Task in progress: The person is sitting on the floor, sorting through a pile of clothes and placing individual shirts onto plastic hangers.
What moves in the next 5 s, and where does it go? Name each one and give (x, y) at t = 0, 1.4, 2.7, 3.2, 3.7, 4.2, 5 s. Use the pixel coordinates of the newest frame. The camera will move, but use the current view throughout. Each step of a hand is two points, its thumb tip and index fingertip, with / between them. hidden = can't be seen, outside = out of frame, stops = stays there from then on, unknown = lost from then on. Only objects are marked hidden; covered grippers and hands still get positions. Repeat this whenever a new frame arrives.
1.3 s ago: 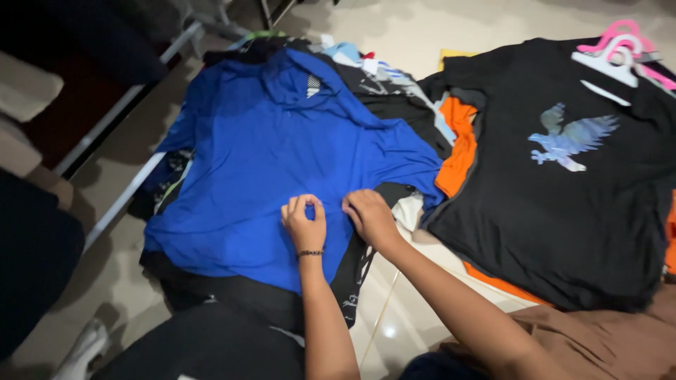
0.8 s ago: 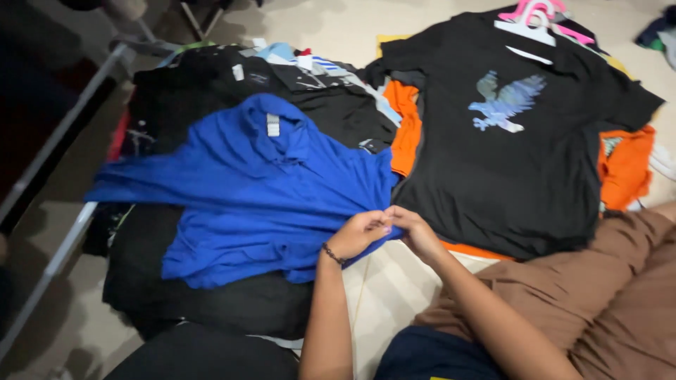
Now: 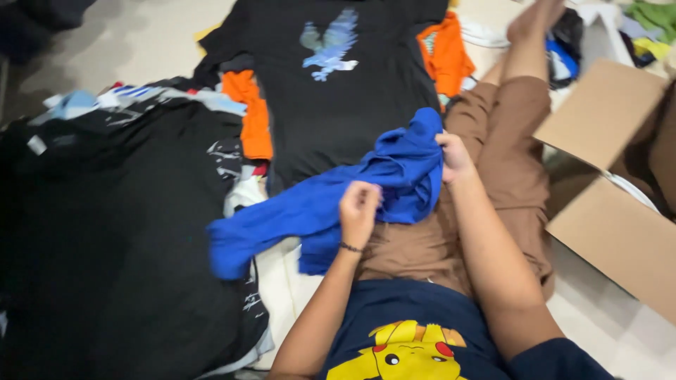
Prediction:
blue polo shirt: (354, 201) (374, 195) (372, 193) stops
left hand: (378, 190)/(378, 193) (400, 164)/(389, 160) (398, 168)/(385, 172) (370, 158)/(361, 161) (393, 163)/(372, 152) (392, 165)/(375, 153) (403, 170)/(381, 151)
right hand: (429, 143)/(423, 123) (422, 159)/(414, 163) (411, 162)/(410, 160) (419, 154)/(418, 151) (438, 144)/(438, 138) (407, 170)/(408, 161) (411, 169)/(411, 163)

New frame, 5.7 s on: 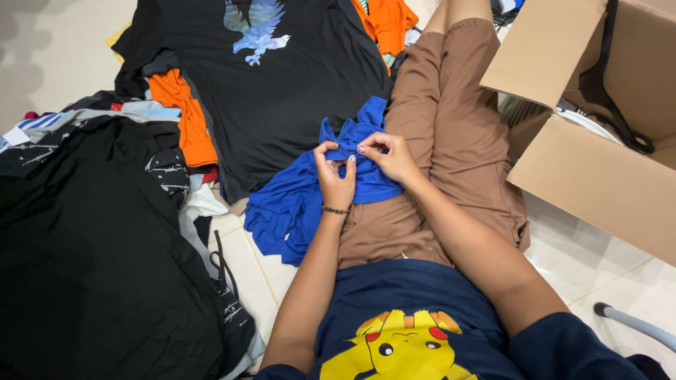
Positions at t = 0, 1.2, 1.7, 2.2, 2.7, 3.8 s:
left hand: (353, 158)/(334, 146) (346, 157)/(317, 141) (343, 156)/(315, 144) (350, 158)/(326, 144) stops
right hand: (361, 151)/(360, 148) (368, 133)/(366, 129) (351, 159)/(354, 153) (358, 151)/(357, 148) (359, 152)/(356, 150) (370, 136)/(364, 137)

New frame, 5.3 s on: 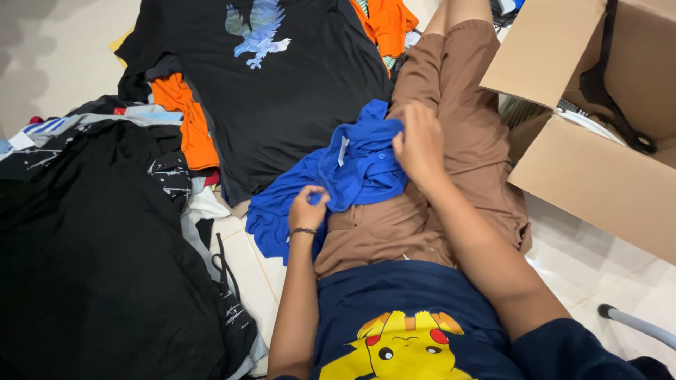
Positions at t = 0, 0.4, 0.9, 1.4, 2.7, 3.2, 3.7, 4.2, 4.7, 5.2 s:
blue polo shirt: (327, 179) (327, 181) (345, 178) (341, 179) (315, 191) (335, 195) stops
white plastic hanger: hidden hidden hidden hidden hidden (645, 137) (665, 135) outside (443, 70) (317, 110)
left hand: (328, 197)/(323, 191) (328, 178)/(318, 180) (306, 177)/(307, 174) (311, 189)/(310, 170) (469, 135)/(485, 122) (569, 142)/(591, 125) (554, 148)/(577, 129) (568, 144)/(587, 112) (371, 173)/(381, 119) (247, 215)/(259, 175)
right hand: (399, 136)/(396, 117) (374, 147)/(373, 133) (429, 108)/(426, 104) (426, 117)/(419, 93) (536, 88)/(528, 77) (626, 150)/(614, 150) outside/(669, 125) outside (412, 156)/(390, 157) (326, 135)/(322, 62)

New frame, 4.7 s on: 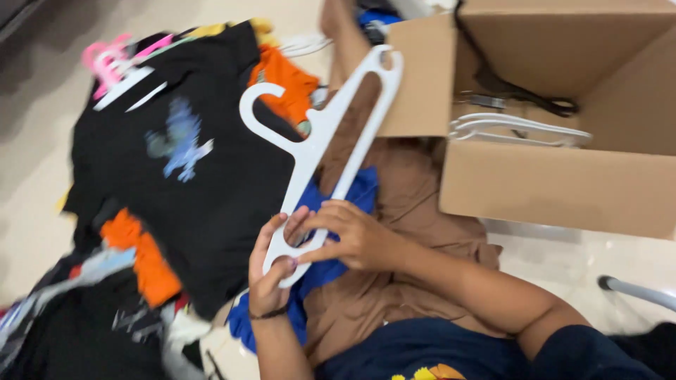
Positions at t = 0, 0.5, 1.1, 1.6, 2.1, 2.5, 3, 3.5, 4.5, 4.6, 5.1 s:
blue polo shirt: (306, 259) (306, 259) (308, 249) (251, 299) (228, 330) (223, 350) (211, 369) (229, 364) (218, 316) (212, 314) (220, 310)
white plastic hanger: (322, 156) (249, 209) (245, 209) (205, 242) (183, 287) (164, 349) outside outside (146, 358) (139, 359) (144, 345)
left hand: (293, 270)/(285, 217) (198, 346)/(196, 303) (255, 262)/(252, 262) (150, 362)/(132, 362) outside outside outside outside outside outside outside
right hand: (323, 244)/(299, 257) (245, 242)/(213, 187) (223, 220)/(225, 196) (185, 247)/(172, 237) (151, 300)/(141, 293) (129, 368)/(119, 359) (85, 362)/(114, 344) (167, 308)/(172, 303) (141, 351)/(113, 349) (154, 335)/(127, 338) (184, 204)/(177, 207)

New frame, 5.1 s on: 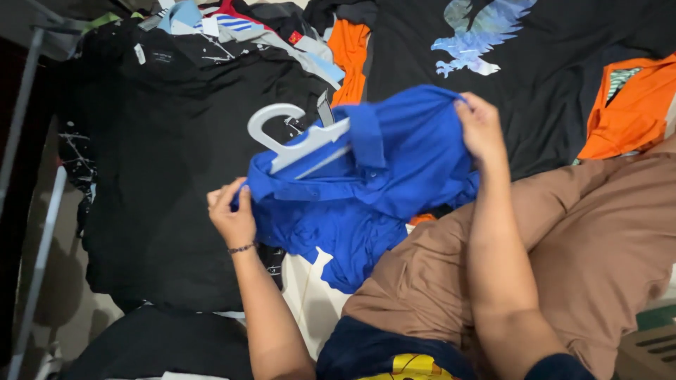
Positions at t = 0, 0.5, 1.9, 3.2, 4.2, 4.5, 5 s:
blue polo shirt: (354, 185) (349, 186) (349, 197) stops
white plastic hanger: (301, 151) (320, 144) stops
left hand: (248, 189)/(244, 181) (349, 190)/(328, 192) (343, 205)/(338, 197) (349, 207)/(338, 197) (349, 211)/(344, 202) (345, 210)/(341, 204) (346, 215)/(344, 209)
right hand: (459, 104)/(451, 100) (367, 170)/(382, 177) (358, 199)/(357, 196) (359, 208)/(359, 206) (356, 208)/(359, 208) (352, 221)/(355, 211) (355, 216)/(356, 213)

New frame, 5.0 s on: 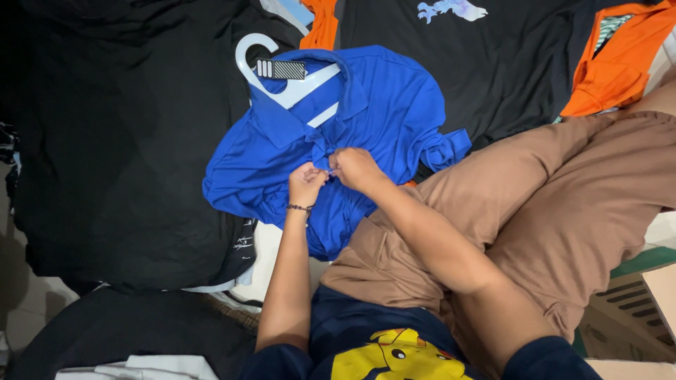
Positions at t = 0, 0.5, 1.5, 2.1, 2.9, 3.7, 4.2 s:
left hand: (326, 174)/(324, 168) (329, 171)/(327, 163) (339, 157)/(323, 152) (329, 152)/(324, 151) (327, 157)/(326, 152) (331, 161)/(330, 159) (319, 139)/(311, 140)
right hand: (335, 172)/(336, 169) (339, 166)/(337, 163) (345, 154)/(344, 156) (337, 154)/(340, 152) (334, 151)/(335, 148) (338, 156)/(337, 153) (338, 136)/(345, 128)

